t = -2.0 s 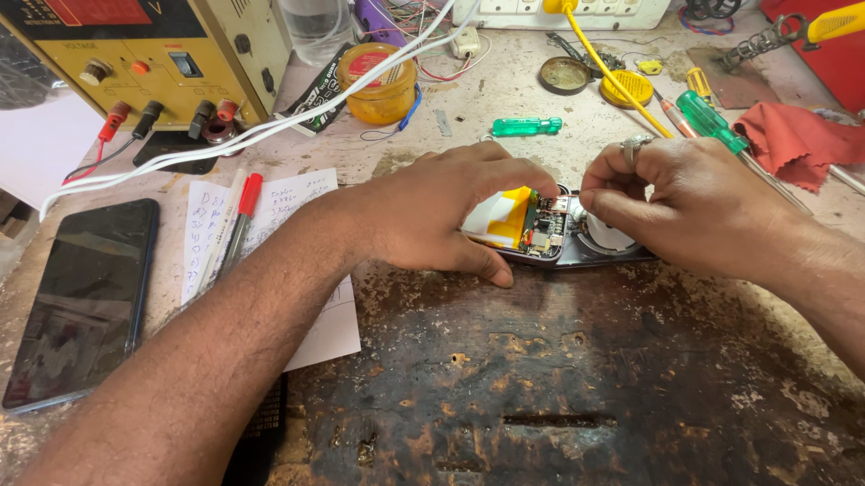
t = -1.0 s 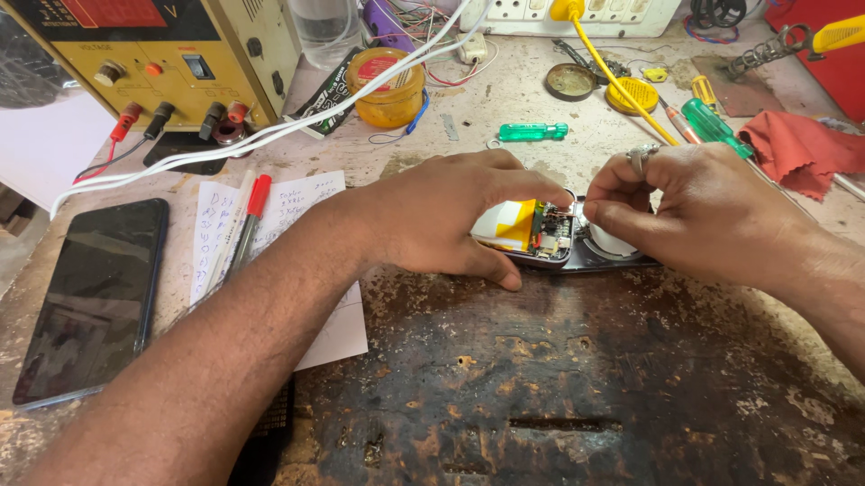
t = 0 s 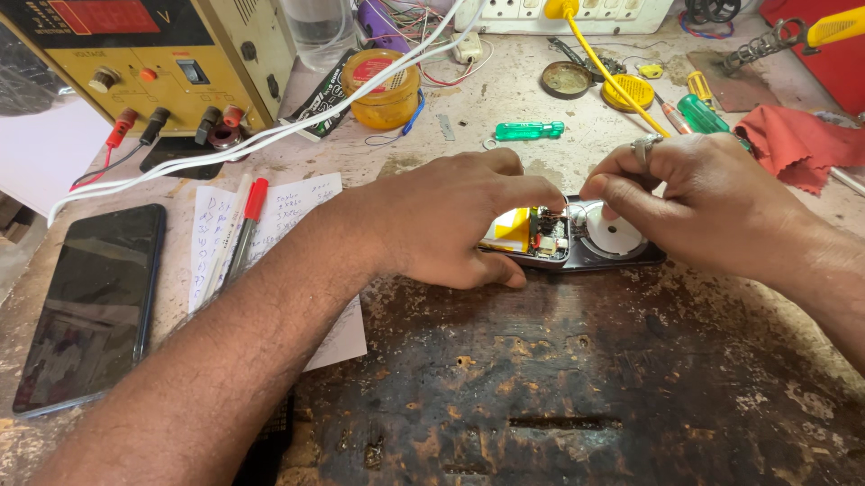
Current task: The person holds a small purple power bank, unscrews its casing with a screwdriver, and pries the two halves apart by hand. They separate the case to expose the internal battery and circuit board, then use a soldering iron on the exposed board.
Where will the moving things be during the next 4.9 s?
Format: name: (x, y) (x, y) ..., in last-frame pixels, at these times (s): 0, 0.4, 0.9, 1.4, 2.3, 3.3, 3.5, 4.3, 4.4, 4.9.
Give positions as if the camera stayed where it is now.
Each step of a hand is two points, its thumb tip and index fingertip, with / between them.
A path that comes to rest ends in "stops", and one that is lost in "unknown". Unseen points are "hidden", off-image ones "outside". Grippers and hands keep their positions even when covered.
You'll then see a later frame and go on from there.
power bank case with circuit board: (532, 236) (531, 235) (530, 229) (539, 227) (550, 209) (552, 210) (553, 208) (551, 193) (556, 178) (636, 109)
power bank cover with round charging coil: (612, 234) (612, 234) (612, 234) (612, 234) (616, 207) (621, 206) (622, 206) (617, 201) (635, 165) (722, 87)
silver battery with yellow tape: (506, 228) (501, 227) (501, 223) (507, 220) (517, 205) (519, 216) (520, 212) (524, 195) (531, 183) hidden
left hand: (518, 289)/(560, 203) (516, 292)/(560, 203) (519, 292)/(550, 175) (524, 293)/(540, 167) (523, 277)/(566, 153) (536, 274)/(568, 197) (531, 274)/(559, 195) (523, 248)/(554, 136) (521, 230)/(560, 129) (569, 124)/(662, 123)
right hand: (593, 189)/(595, 187) (598, 202)/(609, 199) (603, 238)/(612, 226) (601, 224)/(612, 209) (601, 227)/(607, 206) (602, 223)/(600, 204) (601, 221)/(610, 204) (603, 177)/(608, 134) (588, 195)/(605, 95) (708, 135)/(757, 63)

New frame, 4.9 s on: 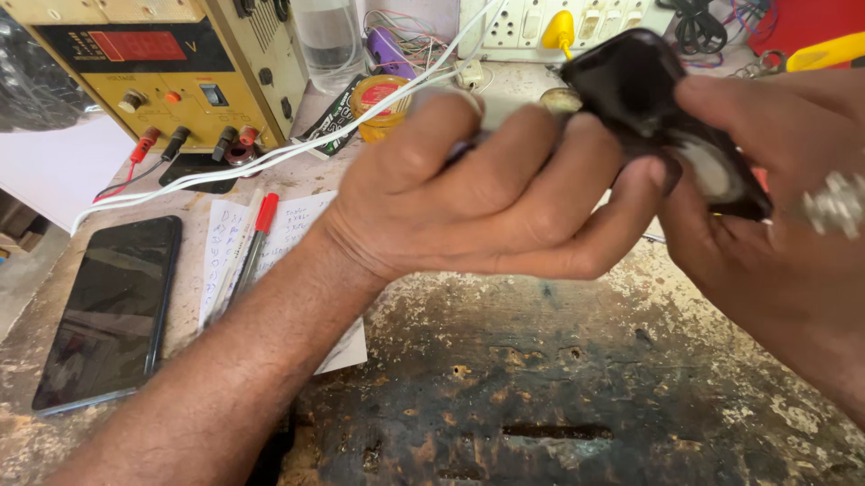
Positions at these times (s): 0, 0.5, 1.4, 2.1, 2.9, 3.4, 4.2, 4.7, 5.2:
power bank case with circuit board: (595, 142) (594, 133) (536, 225) (547, 221) (551, 222) (542, 228) (450, 205) (506, 250) (528, 227)
power bank cover with round charging coil: (669, 124) (674, 155) (601, 242) (621, 243) (620, 255) (621, 256) (436, 296) (447, 311) (435, 324)
silver battery with yellow tape: hidden hidden (511, 221) (517, 216) (505, 215) (493, 219) (467, 159) (517, 190) (533, 197)
thin metal tweezers: (655, 239) (655, 239) hidden hidden hidden hidden (636, 234) (608, 170) (588, 191)
left hand: (541, 152)/(613, 155) (525, 147)/(576, 71) (512, 274)/(541, 166) (522, 269)/(546, 159) (487, 201)/(523, 141) (490, 251)/(490, 187) (482, 129)/(482, 120) (557, 243)/(501, 131) (559, 265)/(507, 142)
right hand: (671, 163)/(706, 102) (639, 171)/(668, 84) (585, 233)/(577, 195) (596, 206)/(584, 187) (590, 198)/(579, 196) (598, 192)/(585, 186) (667, 243)/(649, 235) (618, 182)/(607, 166) (615, 189)/(621, 184)

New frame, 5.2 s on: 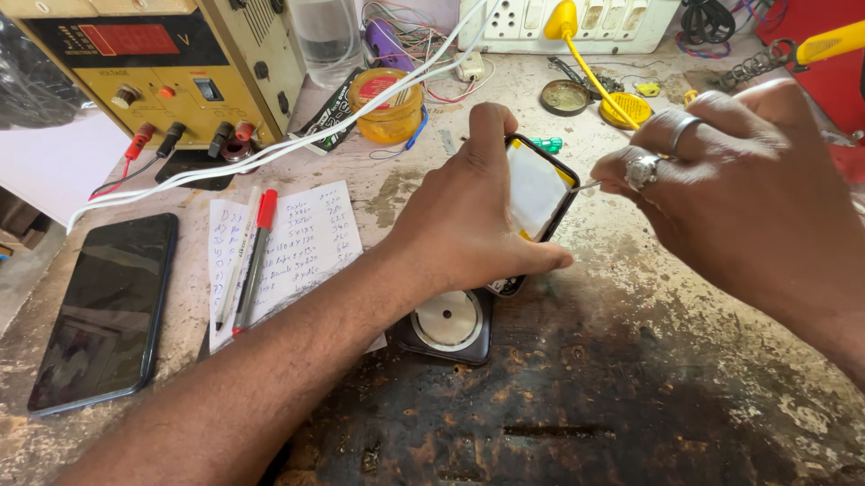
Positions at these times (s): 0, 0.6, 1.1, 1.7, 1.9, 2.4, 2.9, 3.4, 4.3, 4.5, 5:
power bank case with circuit board: (530, 223) (542, 234) (530, 217) (540, 200) (543, 201) (558, 238) (538, 223) stops
power bank cover with round charging coil: (447, 320) (447, 320) (447, 320) (447, 320) (447, 320) (426, 326) hidden hidden hidden hidden (455, 286)
silver battery with yellow tape: (535, 192) (542, 217) (527, 195) (523, 177) (526, 178) (566, 191) (577, 172) (583, 177) (588, 183) (589, 187) (581, 199)
thin metal tweezers: (592, 185) (581, 222) (575, 196) (592, 152) (604, 197) (643, 239) stops
left hand: (562, 261)/(509, 134) (548, 272)/(509, 171) (536, 245)/(493, 159) (544, 229)/(529, 134) (548, 230)/(527, 126) (560, 275)/(549, 116) (557, 262)/(516, 117) (557, 262)/(523, 115) (558, 267)/(523, 123) (559, 271)/(527, 121) (550, 274)/(510, 130)
right hand: (620, 183)/(626, 177) (633, 222)/(606, 207) (621, 199)/(591, 187) (623, 170)/(617, 158) (607, 189)/(607, 173) (589, 186)/(586, 192) (623, 155)/(616, 171) (611, 158)/(615, 177) (614, 157)/(620, 174) (611, 159)/(618, 179) (602, 178)/(618, 203)

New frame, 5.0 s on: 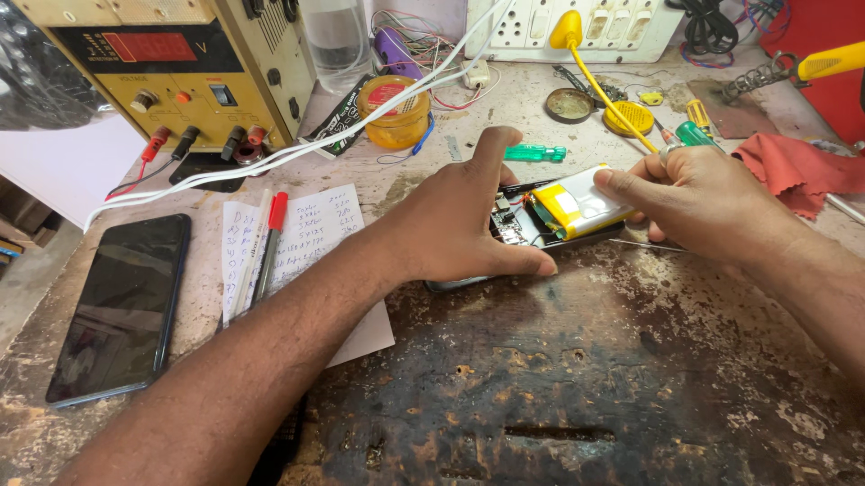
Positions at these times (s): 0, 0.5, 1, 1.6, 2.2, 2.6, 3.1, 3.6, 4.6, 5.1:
power bank case with circuit board: (531, 224) (528, 209) (535, 208) (535, 198) (542, 191) (541, 216) stops
power bank cover with round charging coil: (453, 283) hidden hidden hidden (522, 127) (514, 152) (505, 158) (478, 163) (492, 137) (506, 130)
silver battery with yellow tape: (581, 204) (588, 194) (602, 205) (599, 203) (599, 208) (596, 225) (604, 229) stops
yellow soldering iron: (818, 65) (818, 65) (818, 65) (818, 65) (818, 65) (818, 65) (818, 65) (818, 65) outside outside
left hand: (548, 275)/(511, 135) (523, 259)/(523, 125) (516, 274)/(530, 115) (486, 232)/(508, 139) (468, 157)/(485, 131) (464, 187)/(478, 148) (471, 197)/(480, 138) (447, 196)/(469, 137) (450, 199)/(479, 185) (475, 185)/(469, 185)
right hand: (601, 183)/(617, 208) (591, 217)/(614, 114) (582, 258)/(577, 147) (578, 251)/(583, 145) (571, 254)/(596, 158) (569, 269)/(601, 186) (634, 157)/(669, 125) (715, 92)/(735, 107) outside outside

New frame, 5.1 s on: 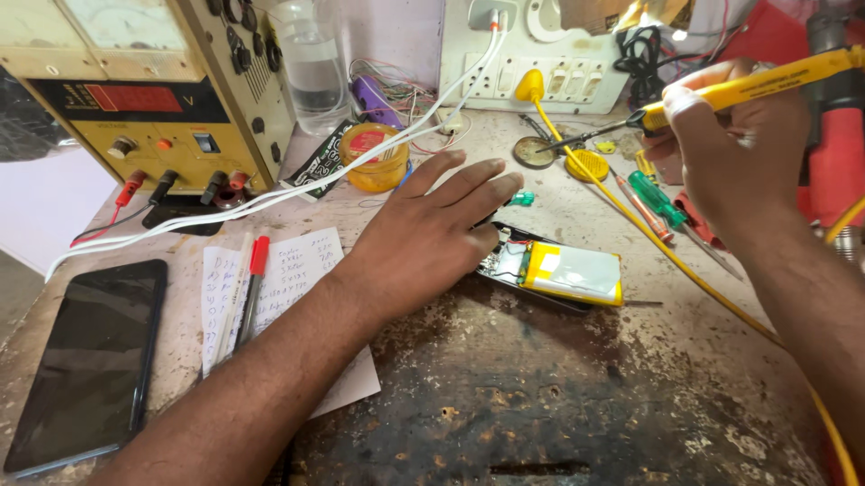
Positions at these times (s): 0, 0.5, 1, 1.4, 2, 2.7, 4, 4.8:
yellow soldering iron: (683, 107) (708, 145) (718, 188) (700, 192) (679, 214) (667, 224) stops
left hand: (468, 247)/(463, 246) (462, 241)/(506, 206) (476, 223)/(478, 192) (474, 222)/(474, 203) (474, 247)/(498, 239) (467, 244)/(479, 240) (470, 245)/(463, 218) (478, 245)/(461, 221)
right hand: (675, 91)/(672, 97) (744, 114)/(728, 128) (735, 175)/(716, 180) (733, 176)/(711, 181) (719, 188)/(700, 187) (704, 198)/(689, 189) stops

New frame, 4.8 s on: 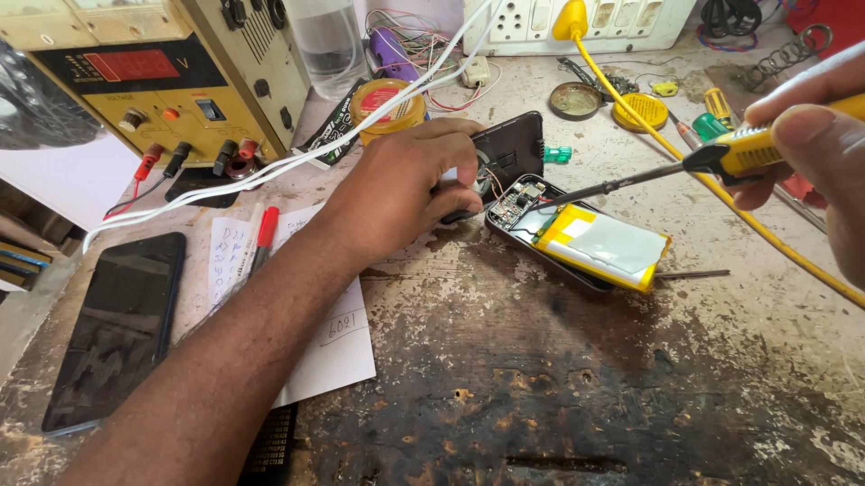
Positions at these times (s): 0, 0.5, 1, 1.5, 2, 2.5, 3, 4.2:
power bank case with circuit board: (535, 223) (535, 223) (535, 223) (531, 236) (524, 239) stops
yellow soldering iron: (741, 153) (735, 154) (722, 161) (712, 175) (705, 184) (702, 182) (703, 175) (703, 170)
left hand: (482, 205)/(460, 176) (477, 202)/(483, 172) (471, 186)/(505, 174) (486, 227)/(496, 212) (484, 231)/(491, 223) (485, 229)/(487, 220) stops
right hand: (799, 122)/(778, 116) (791, 127)/(773, 126) (773, 127)/(750, 122) (760, 135)/(735, 133) (742, 142)/(722, 142) (736, 137)/(719, 141) (742, 130)/(724, 135) (745, 123)/(740, 127)

